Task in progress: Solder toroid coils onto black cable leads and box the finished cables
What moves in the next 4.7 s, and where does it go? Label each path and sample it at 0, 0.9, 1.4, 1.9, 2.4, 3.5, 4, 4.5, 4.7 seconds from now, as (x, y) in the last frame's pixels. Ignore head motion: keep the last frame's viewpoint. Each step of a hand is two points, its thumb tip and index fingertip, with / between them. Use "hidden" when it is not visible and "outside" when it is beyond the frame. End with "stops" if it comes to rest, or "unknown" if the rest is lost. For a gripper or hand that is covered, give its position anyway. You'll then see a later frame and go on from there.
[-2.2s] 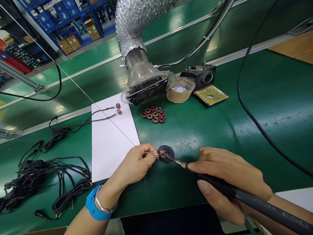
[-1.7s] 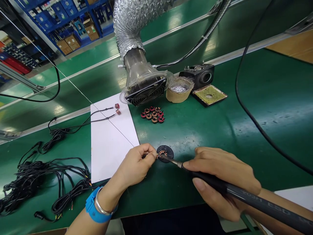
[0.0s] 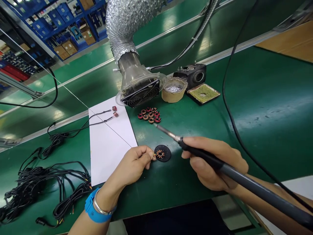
soldering iron: (218, 164) (177, 151) (170, 165) (172, 161) (193, 161) (234, 177) (240, 185) (240, 176) (238, 168)
thin solder wire: (110, 127) (111, 131) (111, 130) (110, 134) stops
left hand: (154, 152)/(154, 161) (152, 153)/(152, 162) (155, 160)/(156, 167) (153, 157)/(154, 166) (154, 161)/(156, 167) (155, 159)/(157, 166) (156, 159)/(157, 167) (156, 155)/(158, 165) (154, 153)/(157, 162)
right hand: (190, 156)/(184, 141) (166, 150)/(156, 147) (160, 159)/(151, 160) (162, 157)/(151, 154) (173, 154)/(164, 153) (206, 173)/(194, 168) (209, 181)/(196, 174) (211, 170)/(199, 158) (205, 157)/(200, 140)

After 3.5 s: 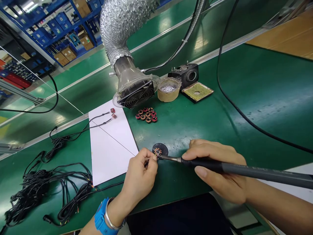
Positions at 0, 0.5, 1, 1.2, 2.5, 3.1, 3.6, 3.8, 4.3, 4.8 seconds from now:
soldering iron: (220, 167) (225, 174) (225, 166) (223, 158) (178, 169) (178, 167) (210, 153) (226, 149) (220, 151) (219, 154)
bundled black cable: (77, 198) (78, 197) (79, 196) (78, 197) (79, 199) (79, 200) (82, 203) (83, 203) (86, 201) (88, 200)
left hand: (153, 157)/(155, 164) (153, 157)/(155, 164) (154, 153)/(156, 163) (152, 151)/(155, 160) (154, 155)/(156, 164) (158, 155)/(159, 165) (162, 147)/(157, 155) stops
right hand: (197, 166)/(185, 162) (200, 173)/(187, 166) (201, 163)/(189, 152) (196, 151)/(189, 135) (165, 158)/(157, 162) (165, 159)/(157, 162) (185, 144)/(175, 136) (198, 145)/(187, 136) (196, 152)/(187, 149) (197, 154)/(185, 150)

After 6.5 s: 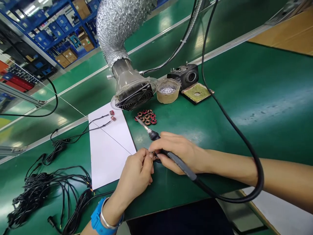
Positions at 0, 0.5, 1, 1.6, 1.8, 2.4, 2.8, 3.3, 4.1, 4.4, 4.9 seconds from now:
soldering iron: (169, 154) (171, 154) (171, 158) (177, 158) (179, 157) (153, 143) (158, 145) (162, 153) (161, 150) (162, 147) (162, 150)
copper-wound toroid coil: (155, 157) (157, 157) (158, 156) (162, 157) (164, 157) (145, 152) (149, 155) (152, 160) (158, 156) (159, 155) (161, 158)
bundled black cable: (80, 208) (81, 207) (80, 207) (79, 208) (78, 208) (65, 218) (64, 220) (67, 217) (69, 212) stops
thin solder wire: (110, 136) (110, 135) (111, 137) (109, 136) (108, 132) (106, 127) stops
left hand: (153, 153)/(154, 163) (154, 156)/(154, 164) (156, 165)/(156, 154) (156, 167)/(156, 154) (158, 167)/(158, 158) (134, 159)/(136, 158) (137, 162)/(142, 162) (142, 169)/(147, 166) (142, 167)/(147, 165) (142, 166)/(146, 165) (144, 167)/(148, 167)
right hand: (163, 153)/(152, 153) (164, 154)/(155, 154) (163, 156)/(156, 154) (167, 159)/(161, 155) (168, 159)/(162, 154) (146, 157)/(133, 143) (144, 155)/(142, 147) (151, 160)/(141, 155) (153, 164)/(141, 151) (154, 162)/(141, 148) (157, 164)/(141, 152)

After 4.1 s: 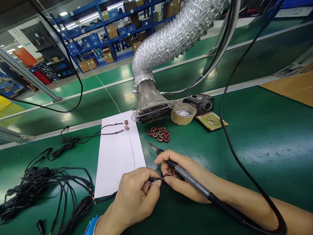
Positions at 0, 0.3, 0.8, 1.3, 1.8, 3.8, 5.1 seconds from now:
bundled black cable: (79, 213) (80, 212) (80, 212) (80, 212) (81, 210) (80, 229) (85, 218)
left hand: (155, 183)/(160, 181) (155, 181)/(158, 181) (157, 182)/(160, 184) (159, 180)/(161, 182) (159, 178)/(159, 182) (108, 202)/(110, 198) (99, 217)/(97, 198)
right hand: (168, 182)/(157, 165) (169, 180)/(158, 162) (171, 183)/(156, 166) (170, 183)/(157, 167) (167, 181)/(159, 163) (165, 176)/(162, 167) unknown

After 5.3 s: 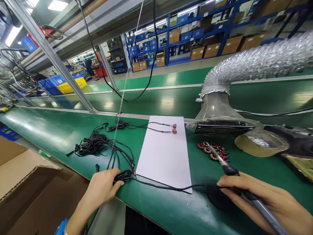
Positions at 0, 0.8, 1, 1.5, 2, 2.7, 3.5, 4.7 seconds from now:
soldering iron: (247, 194) (170, 129) (171, 129) (172, 130) (263, 170) (239, 199) (245, 201) (242, 208)
copper-wound toroid coil: (234, 191) hidden hidden hidden (175, 129) stops
bundled black cable: (122, 176) (120, 116) (121, 122) (121, 123) (118, 121) stops
thin solder wire: (116, 129) (116, 129) (116, 129) (116, 129) (138, 131) (174, 135) (171, 140) (174, 138)
left hand: (118, 180)/(118, 175) (118, 118)/(116, 116) (121, 121)/(118, 120) (117, 120)/(118, 118) (168, 166)/(175, 167) (204, 189)/(207, 187) (209, 192)/(212, 187) (206, 193)/(217, 184)
right hand: (226, 191)/(221, 183) (164, 125)/(166, 122) (170, 126)/(166, 124) (167, 127)/(165, 125) (244, 160)/(248, 159) (227, 193)/(229, 190) (234, 192)/(229, 192) (237, 203)/(229, 201)

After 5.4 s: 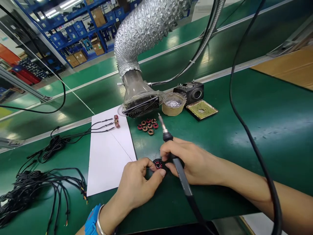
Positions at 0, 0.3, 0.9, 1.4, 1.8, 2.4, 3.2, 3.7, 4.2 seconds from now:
soldering iron: (177, 163) (176, 165) (171, 157) (171, 160) (173, 165) (179, 172) (181, 164) (176, 164) (176, 164)
thin solder wire: (112, 135) (113, 137) (114, 132) (116, 132) (115, 133) (115, 135) (123, 134) (123, 134) (120, 133)
left hand: (161, 170)/(155, 175) (158, 169)/(160, 174) (159, 157)/(153, 165) (155, 158)/(151, 165) (156, 157)/(154, 171) (153, 165)/(153, 173) (154, 170)/(159, 169) (158, 173)/(159, 168) (152, 170)/(161, 171)
right hand: (171, 162)/(167, 160) (168, 163)/(164, 164) (167, 160)/(161, 155) (167, 162)/(158, 159) (166, 161)/(159, 163) (171, 165)/(162, 167) (173, 160)/(166, 160) (170, 162)/(161, 160) (170, 161)/(162, 161)

